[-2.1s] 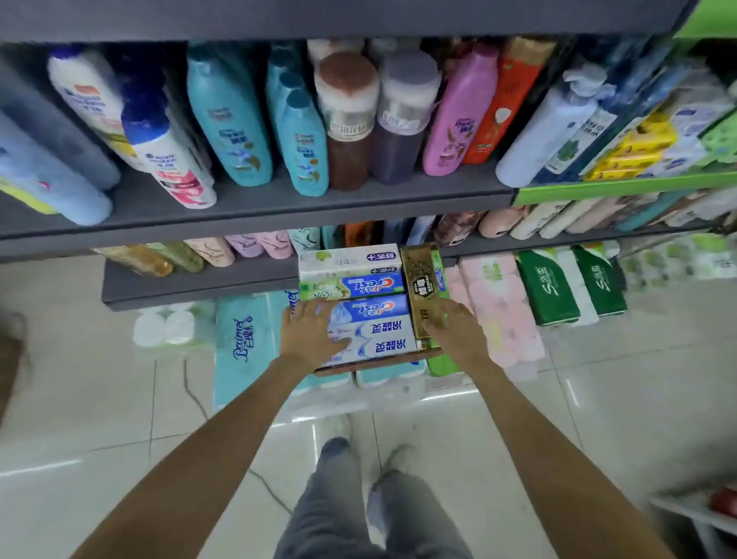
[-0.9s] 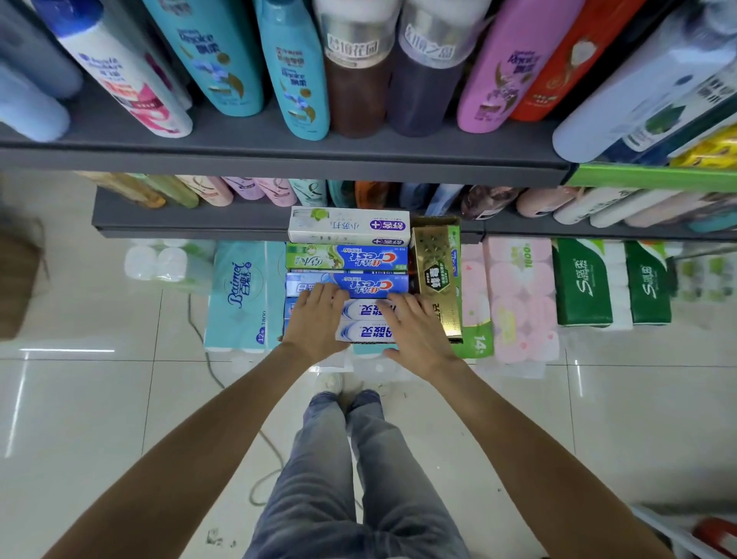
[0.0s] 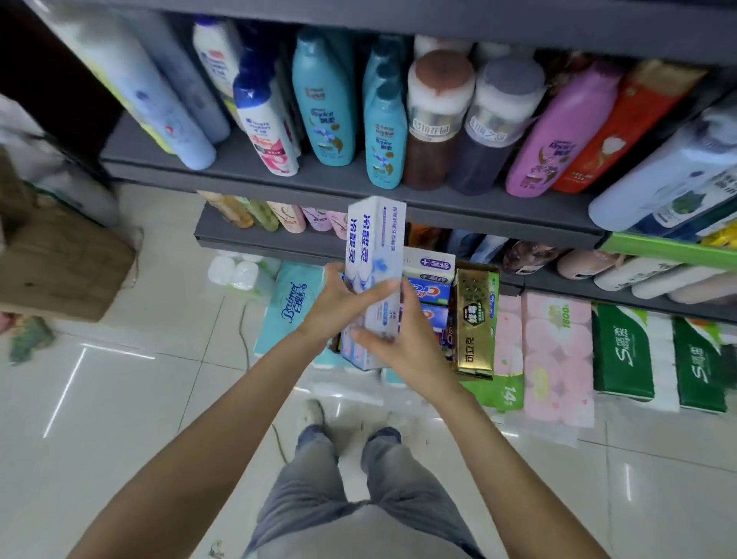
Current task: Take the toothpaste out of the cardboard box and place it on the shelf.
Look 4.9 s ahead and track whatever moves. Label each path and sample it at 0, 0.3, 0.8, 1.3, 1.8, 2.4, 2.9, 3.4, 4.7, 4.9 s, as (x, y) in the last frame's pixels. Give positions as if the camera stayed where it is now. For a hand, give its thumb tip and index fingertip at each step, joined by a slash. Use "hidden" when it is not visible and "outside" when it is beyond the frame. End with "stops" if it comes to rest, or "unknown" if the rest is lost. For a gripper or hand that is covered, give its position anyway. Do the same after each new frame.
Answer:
white and blue Lengsuanling toothpaste box: (358, 271) (298, 253) outside outside outside outside outside outside stops
white and blue Lengsuanling toothpaste box: (382, 277) (334, 247) outside outside outside outside stops
green and blue Crest toothpaste box: (426, 289) (426, 289) (426, 289) (426, 289) (426, 289) (426, 289) (426, 289) (426, 289) (426, 289) (402, 291)
blue Crest toothpaste box: (428, 316) (428, 316) (428, 316) (428, 316) (428, 316) (428, 316) (428, 316) (428, 316) (428, 316) (394, 313)
left hand: (392, 281)/(361, 266) (293, 237)/(300, 225) outside outside outside outside outside outside (383, 293)/(394, 264) (384, 301)/(392, 271)
right hand: (350, 329)/(381, 274) (329, 300)/(332, 243) outside outside outside outside outside outside (417, 331)/(417, 298) (417, 318)/(440, 314)

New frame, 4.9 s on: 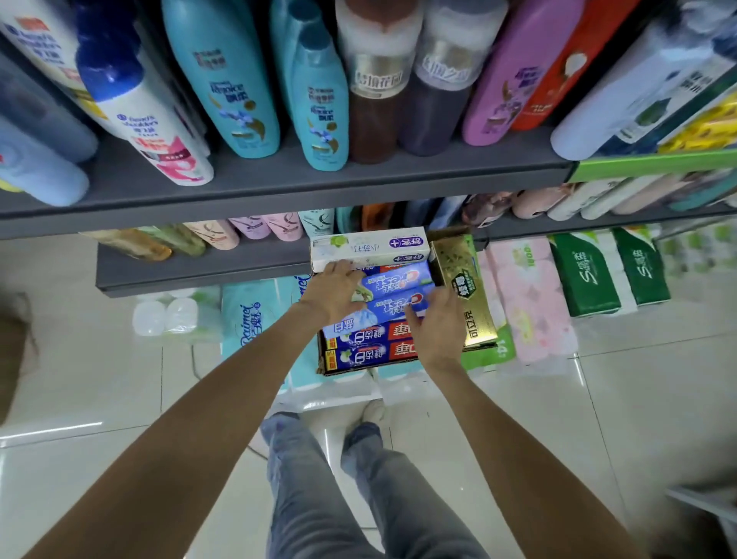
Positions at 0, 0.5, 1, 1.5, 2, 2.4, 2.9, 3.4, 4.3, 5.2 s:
green and blue Crest toothpaste box: (380, 284) (379, 297) (245, 253) hidden hidden outside outside outside stops
blue Crest toothpaste box: (379, 311) (389, 324) (385, 266) outside outside outside stops
white Saky toothpaste box with purple logo: (370, 248) (370, 248) (370, 248) (370, 248) (370, 248) (370, 248) (370, 248) (370, 248) (370, 248) (339, 263)
left hand: (364, 301)/(361, 265) (369, 322)/(360, 292) (251, 293)/(236, 236) unknown
right hand: (406, 308)/(429, 296) (380, 318)/(401, 316) (379, 267)/(374, 228) unknown

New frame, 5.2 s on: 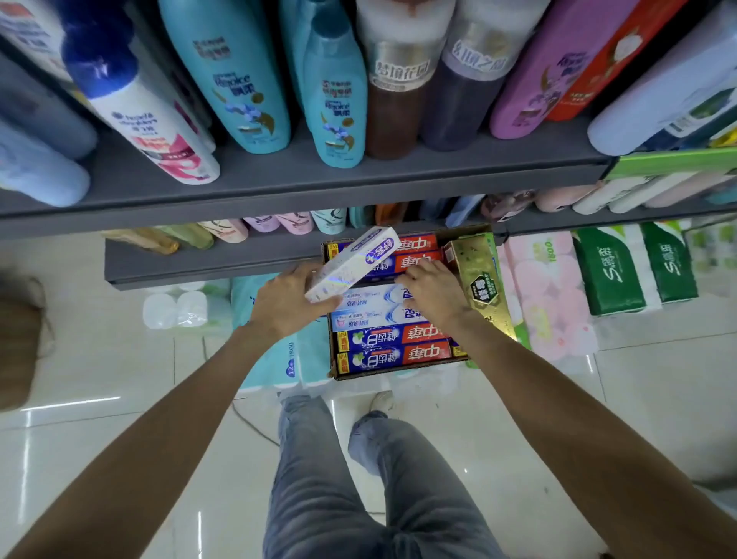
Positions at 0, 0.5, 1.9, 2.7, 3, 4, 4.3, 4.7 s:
white Saky toothpaste box with purple logo: (352, 264) (318, 287) outside outside outside stops
white and blue Lengsuanling toothpaste box: (374, 297) (386, 297) hidden hidden hidden outside outside outside
left hand: (341, 295)/(318, 266) (313, 316)/(304, 293) unknown
right hand: (404, 298)/(398, 273) (408, 304)/(421, 280) unknown

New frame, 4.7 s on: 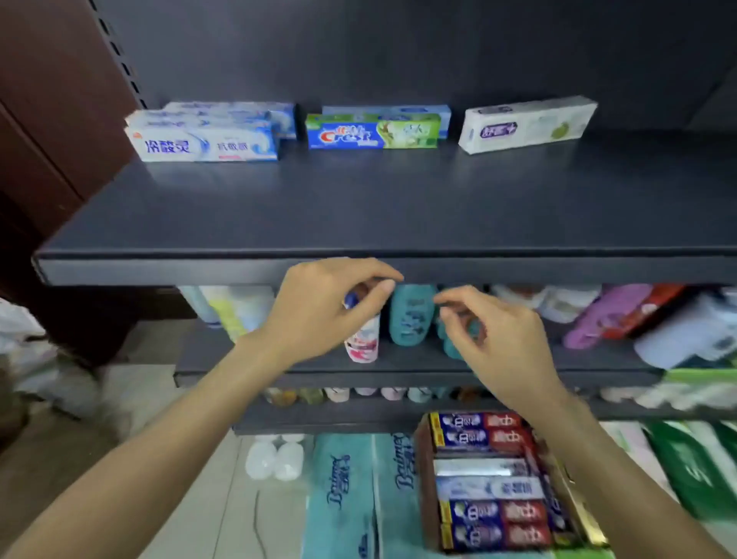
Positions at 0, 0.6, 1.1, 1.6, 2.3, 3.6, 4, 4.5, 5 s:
white and blue Lengsuanling toothpaste box: (488, 488) (492, 491) (526, 457) (447, 392) (225, 153) hidden hidden hidden hidden
red and blue Zhonghua toothpaste box: (493, 511) (493, 511) (493, 511) (493, 511) (493, 511) (493, 511) (493, 511) (492, 506) (484, 456)
red and blue Zhonghua toothpaste box: (495, 536) (495, 536) (495, 536) (495, 536) (495, 536) (495, 536) (495, 536) (495, 530) (507, 483)
left hand: (388, 279)/(396, 278) (463, 502)/(464, 472) (501, 477)/(494, 446) (470, 411)/(432, 396) (186, 163)/(136, 116) (470, 453)/(477, 436) (482, 525)/(475, 483) (479, 545)/(480, 480) (495, 511)/(458, 463)
right hand: (446, 308)/(436, 302) (532, 499)/(512, 472) (552, 471)/(547, 435) (444, 457)/(449, 377) (269, 172)/(261, 132) (534, 480)/(522, 464) (522, 538)/(503, 492) (522, 547)/(489, 487) (547, 479)/(558, 464)

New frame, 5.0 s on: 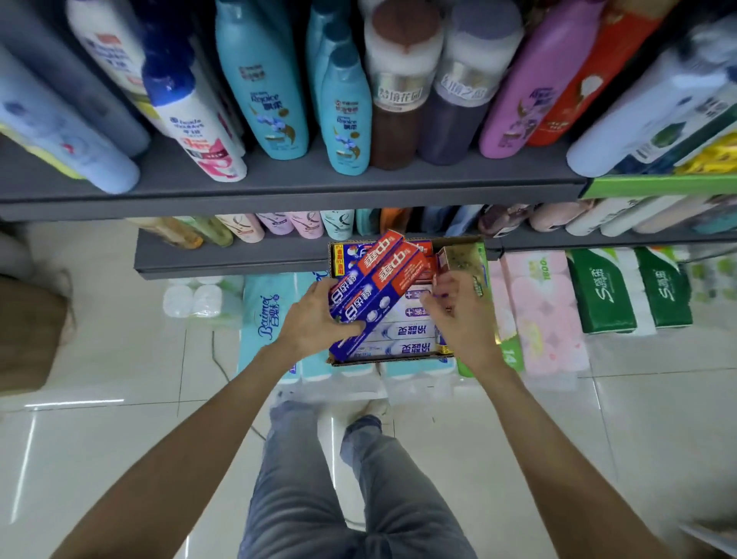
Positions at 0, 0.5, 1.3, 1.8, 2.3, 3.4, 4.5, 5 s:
red and blue Zhonghua toothpaste box: (364, 275) (394, 274) outside outside outside outside hidden hidden
red and blue Zhonghua toothpaste box: (383, 299) (424, 297) outside outside outside outside stops
red and blue Zhonghua toothpaste box: (384, 267) (384, 267) (384, 267) (384, 267) (384, 267) (384, 267) (384, 267) (379, 307)
red and blue Zhonghua toothpaste box: (355, 251) (355, 251) (355, 251) (355, 251) (355, 251) (355, 251) (355, 251) (379, 251)
left hand: (366, 324)/(340, 285) (420, 345)/(381, 287) outside outside outside outside (378, 283)/(372, 244) (375, 322)/(363, 294)
right hand: (420, 292)/(436, 277) (397, 307)/(444, 285) outside outside outside outside (429, 290)/(421, 266) (394, 267)/(382, 244)

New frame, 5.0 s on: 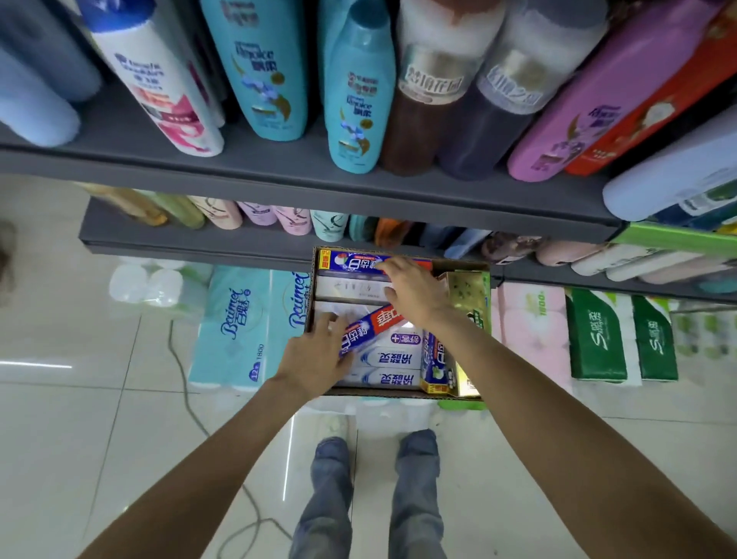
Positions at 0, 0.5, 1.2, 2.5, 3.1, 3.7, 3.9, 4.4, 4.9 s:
red and blue Zhonghua toothpaste box: (363, 331) (298, 308) (271, 302) hidden hidden hidden hidden outside outside
red and blue Zhonghua toothpaste box: (371, 264) (368, 269) (374, 280) hidden outside outside stops
left hand: (356, 349)/(346, 313) (290, 332)/(269, 311) (265, 320)/(251, 312) unknown

